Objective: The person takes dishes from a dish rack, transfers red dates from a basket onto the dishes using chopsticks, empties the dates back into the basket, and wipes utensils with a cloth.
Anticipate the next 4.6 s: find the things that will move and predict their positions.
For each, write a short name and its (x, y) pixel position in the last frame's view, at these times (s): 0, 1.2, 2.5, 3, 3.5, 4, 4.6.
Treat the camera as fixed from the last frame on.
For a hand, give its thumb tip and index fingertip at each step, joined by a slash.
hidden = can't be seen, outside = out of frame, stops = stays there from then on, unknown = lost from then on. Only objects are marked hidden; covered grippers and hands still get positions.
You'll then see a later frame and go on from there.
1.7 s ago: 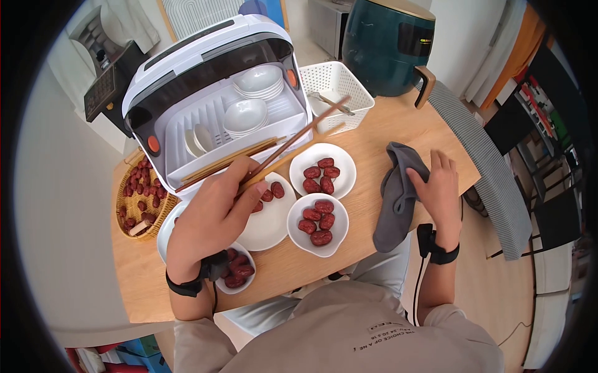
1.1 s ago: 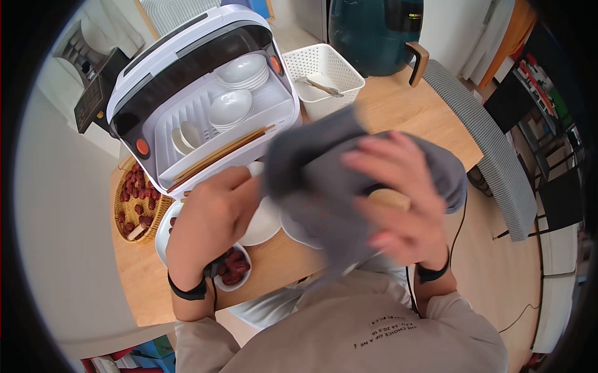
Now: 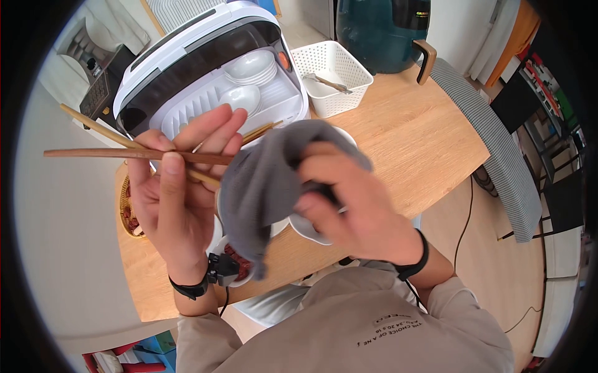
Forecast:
gray cloth: (273, 177) (435, 138) (404, 135) (422, 139) (374, 179) (341, 192) (444, 146)
pair of wooden chopsticks: (163, 157) (233, 145) hidden hidden hidden hidden hidden
light wooden chopstick: hidden hidden (294, 158) (302, 164) (299, 187) (185, 179) (218, 153)
left hand: (166, 155)/(167, 136) (208, 156)/(222, 143) (256, 176)/(266, 159) (262, 181)/(269, 168) (255, 203)/(279, 182) (245, 187)/(242, 175) (181, 166)/(183, 158)
right hand: (300, 199)/(301, 172) (380, 128)/(379, 107) (411, 153)/(412, 141) (405, 222)/(404, 193) (390, 184)/(386, 164) (374, 200)/(383, 164) (466, 150)/(473, 139)

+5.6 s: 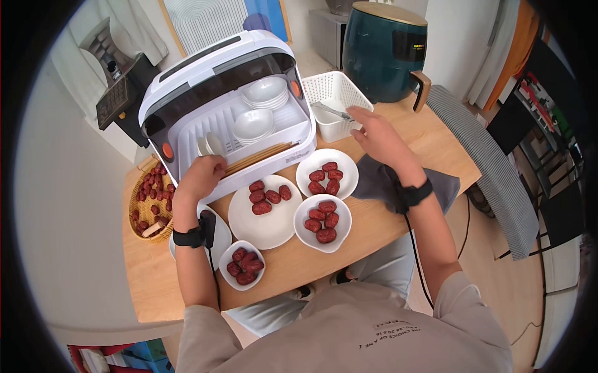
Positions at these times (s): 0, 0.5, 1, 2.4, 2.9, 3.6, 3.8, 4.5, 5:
gray cloth: (388, 184) (388, 184) (388, 184) (399, 149) (313, 191) (320, 199) (328, 209) (341, 185) (359, 181)
metal fork: (335, 112) (338, 116) (388, 74) (304, 179) hidden hidden hidden (274, 196) (227, 161)
left hand: (221, 173)/(223, 166) (215, 176)/(218, 175) (240, 176)/(240, 166) (286, 196)/(296, 187) (290, 223)/(301, 215) (290, 226)/(299, 219) (293, 228)/(301, 220) (269, 204)/(266, 201) (209, 155)/(211, 140)
right hand: (357, 130)/(352, 114) (354, 123)/(349, 118) (431, 105)/(426, 103) (421, 191)/(419, 187) (338, 224)/(327, 207) (330, 217)/(326, 187) (340, 222)/(333, 193) (361, 222)/(366, 191) (377, 194)/(375, 178)

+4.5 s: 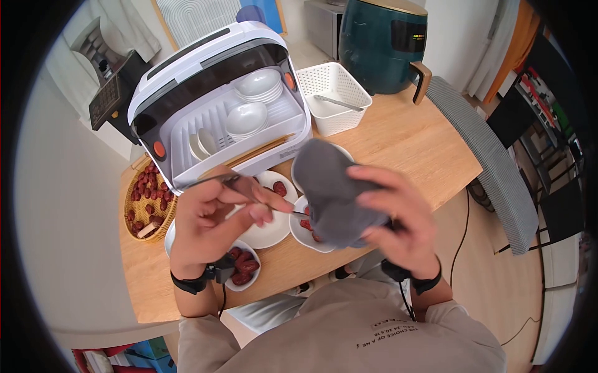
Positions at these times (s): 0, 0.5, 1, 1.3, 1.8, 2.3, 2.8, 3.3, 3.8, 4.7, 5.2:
gray cloth: (335, 194) (356, 185) (395, 156) (371, 154) (371, 154) (371, 148) (253, 228) (211, 140) (275, 168) (314, 134) (281, 166)
metal fork: (262, 203) (213, 163) (235, 153) (236, 161) (242, 159) hidden hidden hidden hidden hidden hidden
metal table knife: (338, 103) (338, 103) (338, 103) (338, 103) (336, 102) (352, 100) (196, 173) (202, 164) (186, 163) (156, 161) (151, 165)
left hand: (258, 209)/(255, 207) (194, 158)/(195, 142) (229, 158)/(232, 155) (230, 162)/(234, 158) (226, 160)/(227, 157) (254, 180)/(252, 170) (197, 155)/(230, 146) (206, 170)/(206, 155) (205, 177)/(207, 151) (170, 163)/(165, 154) (161, 166)/(154, 146)
right hand: (358, 227)/(363, 194) (375, 194)/(374, 178) (384, 173)/(386, 147) (370, 134)/(371, 103) (357, 113)/(363, 111) (403, 112)/(402, 111) (296, 203)/(296, 172) (244, 168)/(195, 147) (253, 166)/(226, 139) (305, 56)/(303, 46) (232, 166)/(218, 128)

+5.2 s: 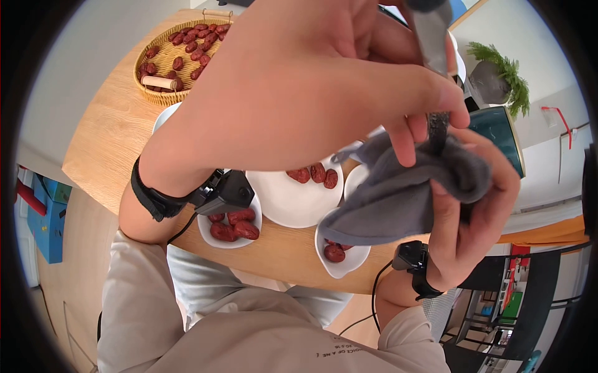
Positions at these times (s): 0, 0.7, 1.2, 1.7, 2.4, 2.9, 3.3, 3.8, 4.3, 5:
gray cloth: (404, 191) (436, 215) (404, 221) stops
metal table knife: (435, 75) (334, 114) (329, 114) (385, 160) hidden hidden hidden hidden hidden hidden
left hand: (432, 92)/(440, 58) (315, 105)/(314, 104) (309, 106)/(307, 105) (382, 84)/(388, 78) (253, 161)/(269, 152) (248, 167)/(263, 161) (237, 148)/(254, 145) (224, 130)/(245, 130) (211, 144)/(236, 146) (193, 150)/(219, 154)
right hand: (445, 186)/(472, 144) (467, 208)/(469, 192) (475, 209)/(480, 200) (422, 216)/(418, 206) (415, 195)/(419, 211) stops

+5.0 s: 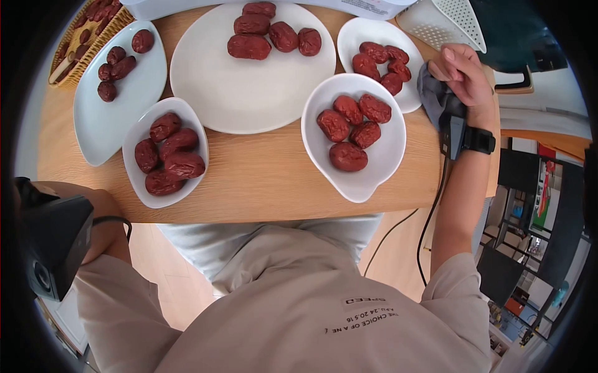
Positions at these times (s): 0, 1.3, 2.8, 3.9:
right hand: (446, 50)/(460, 75) (448, 48)/(461, 75) (455, 57)/(470, 83) (458, 54)/(469, 81)

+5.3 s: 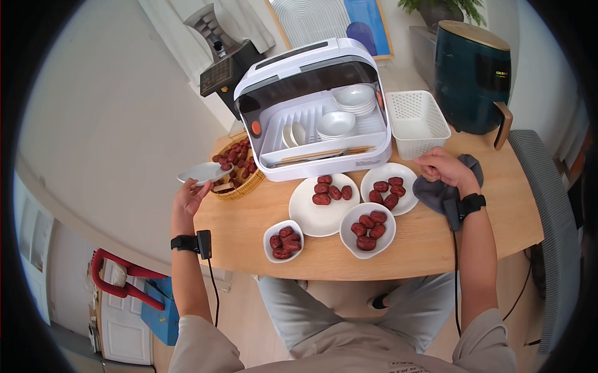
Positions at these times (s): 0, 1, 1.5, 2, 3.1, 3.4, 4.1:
pale blue plate: (205, 173) (248, 214) (260, 209) (268, 204) stops
small white square bowl: (283, 242) (283, 242) (283, 242) (283, 242) (251, 222) (217, 173) (267, 225)
left hand: (195, 179)/(198, 179) (227, 236)/(236, 232) (239, 231)/(245, 226) (240, 232)/(243, 227) (240, 238)/(243, 223) (214, 185)/(210, 176) (254, 238)/(252, 219)

